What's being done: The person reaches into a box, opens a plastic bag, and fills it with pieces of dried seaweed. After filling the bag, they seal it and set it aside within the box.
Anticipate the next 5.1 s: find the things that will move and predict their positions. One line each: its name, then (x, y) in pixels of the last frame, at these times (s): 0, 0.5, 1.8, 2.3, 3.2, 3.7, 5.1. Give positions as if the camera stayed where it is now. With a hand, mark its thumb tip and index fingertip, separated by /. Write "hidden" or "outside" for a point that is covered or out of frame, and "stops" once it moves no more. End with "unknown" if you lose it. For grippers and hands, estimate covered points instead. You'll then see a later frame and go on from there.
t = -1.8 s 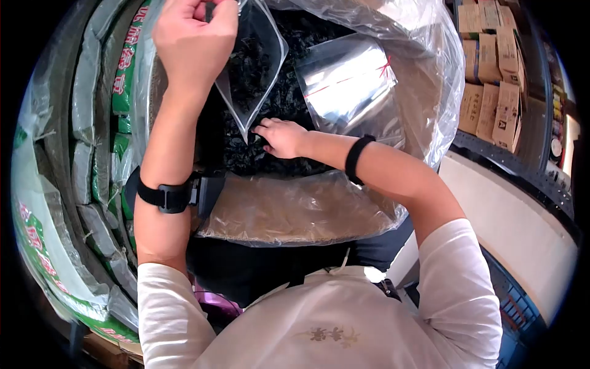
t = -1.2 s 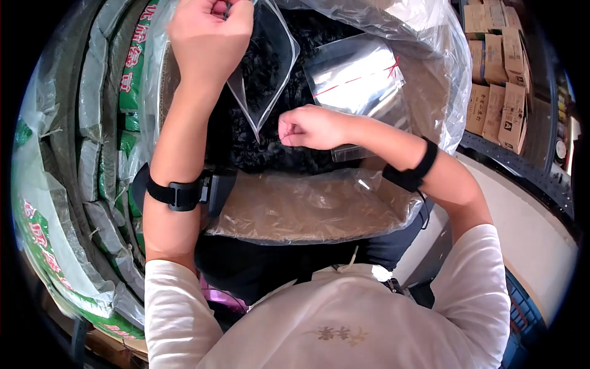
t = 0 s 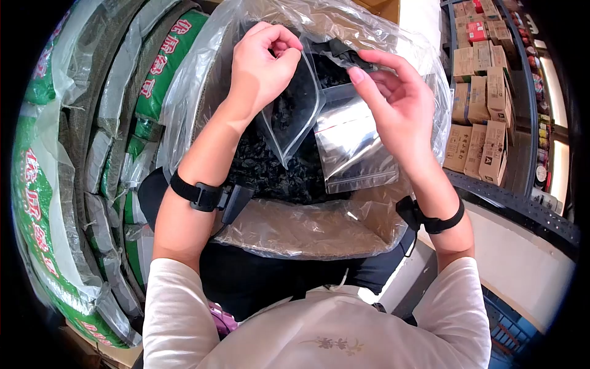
clear plastic zip bag: (290, 109) (289, 110) (290, 109) (293, 110) (298, 106) (299, 112) (321, 91)
clump of dried seaweed: hidden hidden (285, 182) (342, 193) (302, 84) hidden hidden
right hand: (352, 76)/(357, 57) (318, 114)/(320, 90) (293, 192)/(280, 168) (361, 205)/(338, 177) (366, 57)/(317, 67) (320, 102)/(331, 87) (357, 126)/(361, 116)

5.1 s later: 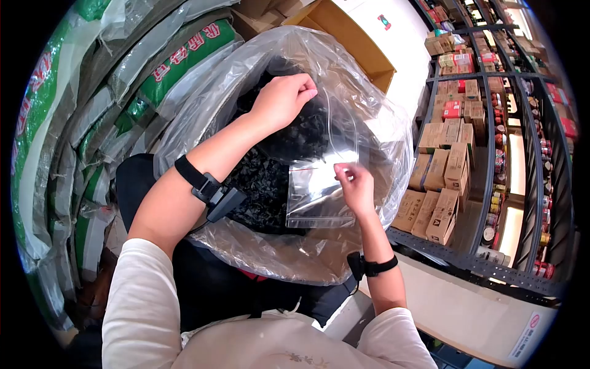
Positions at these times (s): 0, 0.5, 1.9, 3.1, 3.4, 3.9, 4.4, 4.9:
clear plastic zip bag: (315, 134) (340, 139) (361, 123) (308, 142) (294, 142) (294, 133) (300, 124) (293, 151)
left hand: (314, 89)/(308, 87) (336, 109)/(334, 105) (330, 77)/(335, 88) (332, 109)/(321, 86) (305, 101)/(309, 98) (300, 90)/(309, 87) (297, 70)/(306, 75) (309, 97)/(304, 109)
right hand: (333, 170)/(337, 163) (357, 162)/(357, 160) (357, 165)/(358, 153) (284, 167)/(285, 164) (261, 198)/(267, 177) (248, 184)/(264, 153) (266, 178)/(277, 148) (272, 170)/(268, 154)

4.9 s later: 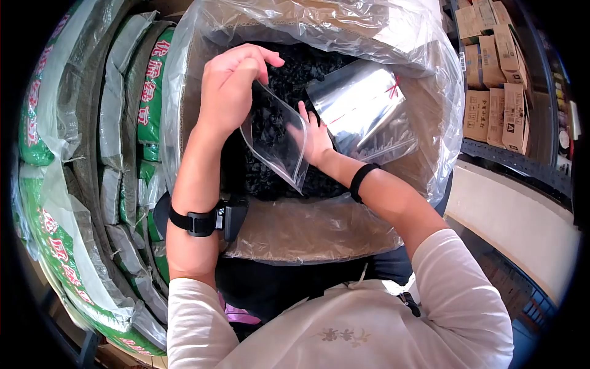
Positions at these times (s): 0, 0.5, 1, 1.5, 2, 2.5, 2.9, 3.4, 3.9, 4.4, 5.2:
clear plastic zip bag: (275, 132) (277, 123) (273, 121) (280, 123) (295, 119) (286, 124) (286, 136) (287, 132) (281, 134) (286, 121) (280, 111)
clump of dried seaweed: hidden hidden (316, 134) (386, 124) (299, 105) (295, 110) hidden hidden hidden hidden hidden
left hand: (253, 59)/(261, 74) (260, 62)/(277, 59) (255, 58)/(267, 53) (270, 57)/(277, 52) (279, 67)/(285, 49) (270, 57)/(269, 42) (294, 80)/(284, 80) (300, 85)/(293, 82) (305, 76)/(294, 80) (297, 63)/(288, 71) (260, 38)/(253, 53)
right hand: (301, 134)/(289, 119) (299, 134)/(291, 123) (310, 141)/(307, 128) (390, 115)/(403, 93) (286, 131)/(299, 72) (296, 126)/(296, 92) (288, 150)/(280, 126) (296, 150)/(293, 117) (278, 147)/(283, 121) (283, 144)/(275, 126) (305, 179)/(280, 155)

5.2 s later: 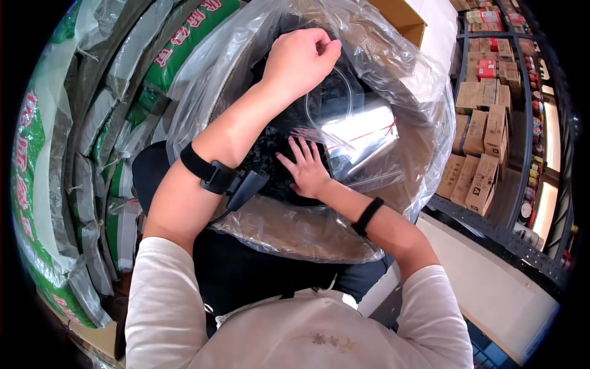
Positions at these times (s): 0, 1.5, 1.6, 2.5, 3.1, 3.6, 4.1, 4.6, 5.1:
clear plastic zip bag: (323, 106) (326, 107) (327, 106) (326, 107) (325, 107) (323, 109) (320, 110) (313, 93) (317, 95)
clump of dried seaweed: hidden (350, 201) (372, 195) (352, 91) (342, 103) hidden hidden hidden hidden
left hand: (340, 43)/(323, 50) (342, 46)/(326, 53) (342, 46)/(326, 52) (343, 46)/(330, 53) (343, 48)/(329, 55) (348, 56)/(332, 61) (349, 56)/(331, 61) (317, 20)/(305, 29) (325, 25)/(311, 33)
right hand: (293, 180)/(279, 150) (355, 227)/(344, 187) (379, 224)/(363, 175) (330, 125)/(368, 69) (335, 105)/(352, 80) (319, 129)/(323, 116) (311, 128)/(309, 110) (365, 106)/(354, 118) (306, 181)/(298, 167)

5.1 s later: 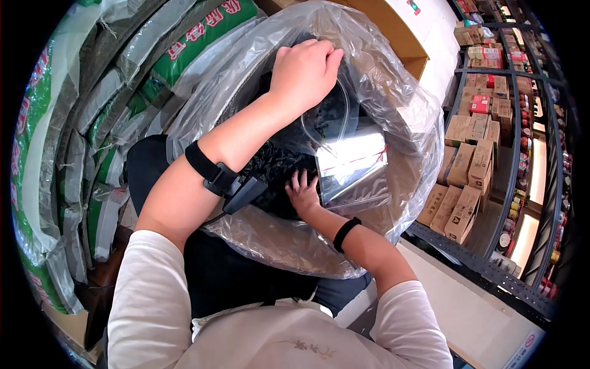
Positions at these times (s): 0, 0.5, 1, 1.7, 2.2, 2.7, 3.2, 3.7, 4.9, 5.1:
clear plastic zip bag: (323, 115) (323, 119) (324, 119) (330, 119) (325, 119) (325, 119) (318, 127) (324, 124) (321, 128) (319, 130)
clump of dried seaweed: hidden hidden (297, 190) (395, 148) (354, 118) (361, 117) (335, 128) (345, 118) (334, 118) (336, 123)
left hand: (342, 51)/(327, 56) (344, 55)/(328, 60) (345, 57)/(328, 62) (348, 61)/(331, 66) (346, 57)/(329, 62) (346, 56)/(329, 62) (354, 67)/(336, 70) (352, 62)/(335, 67) (347, 81)/(351, 77) (351, 83)/(355, 80)
right hand: (293, 195)/(287, 180) (290, 199)/(288, 196) (295, 196)/(290, 180) (427, 136)/(405, 125) (361, 121)/(378, 106) (373, 128)/(381, 112) (336, 136)/(331, 105) (355, 103)/(366, 100) (327, 110)/(338, 98) (313, 124)/(314, 114)

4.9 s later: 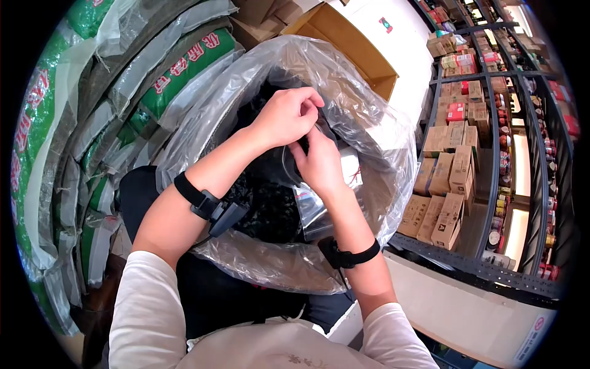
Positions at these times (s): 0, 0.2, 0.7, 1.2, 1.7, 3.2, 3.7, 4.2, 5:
clump of dried seaweed: (303, 145) (306, 149) (314, 161) (317, 166) (320, 129) (318, 145) (333, 151) (314, 149) (345, 143)
left hand: (313, 110)/(317, 105) (317, 111)/(321, 108) (317, 105)/(320, 98) (317, 106)/(320, 101) (312, 100)/(315, 93) (315, 105)/(318, 97) (314, 103)/(318, 99) (313, 106)/(317, 100) (313, 99)/(315, 94)
right hand: (297, 138)/(306, 126) (286, 152)/(287, 142) (317, 158)/(318, 133) (317, 177)/(317, 141) (321, 135)/(342, 111) (338, 148)/(341, 131) (355, 151)/(355, 132) (334, 150)/(336, 138) (359, 151)/(366, 140)

